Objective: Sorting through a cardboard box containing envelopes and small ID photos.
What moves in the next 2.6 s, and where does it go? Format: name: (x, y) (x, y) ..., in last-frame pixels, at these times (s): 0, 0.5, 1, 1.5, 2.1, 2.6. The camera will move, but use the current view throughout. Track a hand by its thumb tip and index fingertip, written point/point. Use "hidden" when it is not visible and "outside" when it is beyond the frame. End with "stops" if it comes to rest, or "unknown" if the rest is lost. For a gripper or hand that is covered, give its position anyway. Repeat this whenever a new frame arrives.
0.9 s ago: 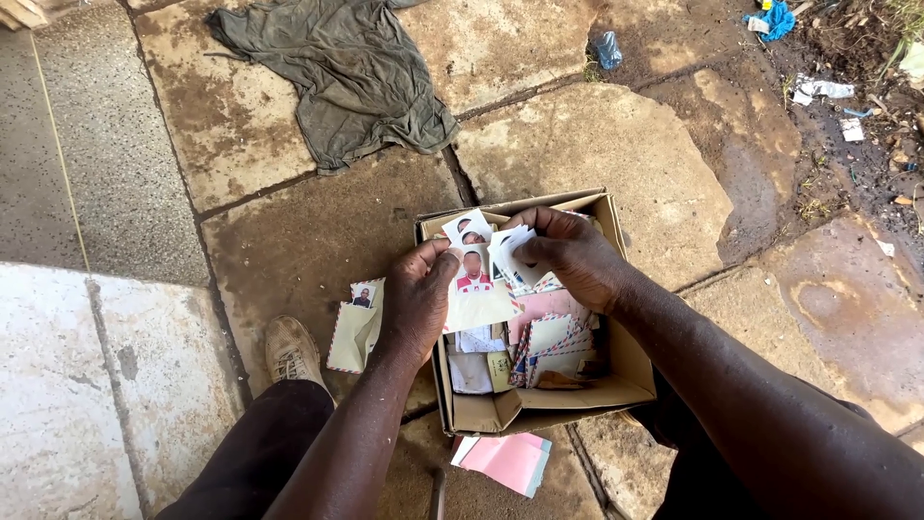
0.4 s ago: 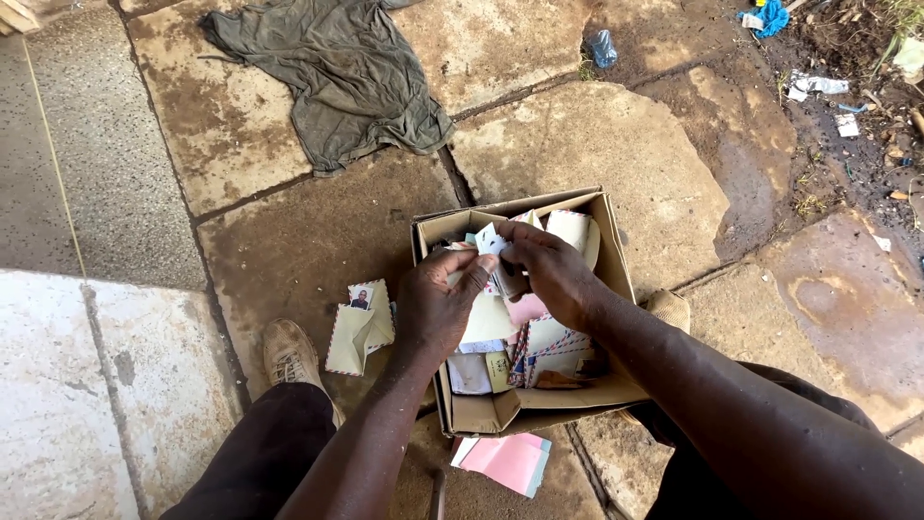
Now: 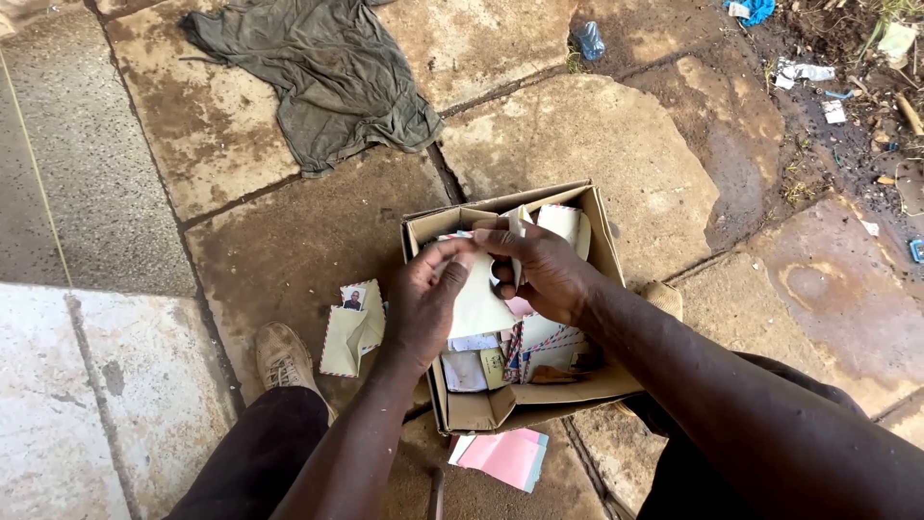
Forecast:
cream airmail envelope: (476, 296) (456, 279) (463, 278) (474, 294) (441, 283) (456, 320)
stack of small ID photos: (517, 246) (498, 265) (500, 250) (492, 261) (530, 224) (514, 244)
single white-backed ID photo: hidden hidden hidden hidden (485, 223) (460, 252)
left hand: (466, 254)/(480, 243) (422, 255)/(435, 230) (420, 247)/(440, 226) (436, 254)/(460, 240) (401, 253)/(424, 234) (453, 247)/(462, 263)
right hand: (477, 230)/(474, 233) (488, 277)/(473, 270) (472, 265)/(473, 255) (461, 278)/(469, 276) (493, 228)/(499, 233) (493, 248)/(477, 243)

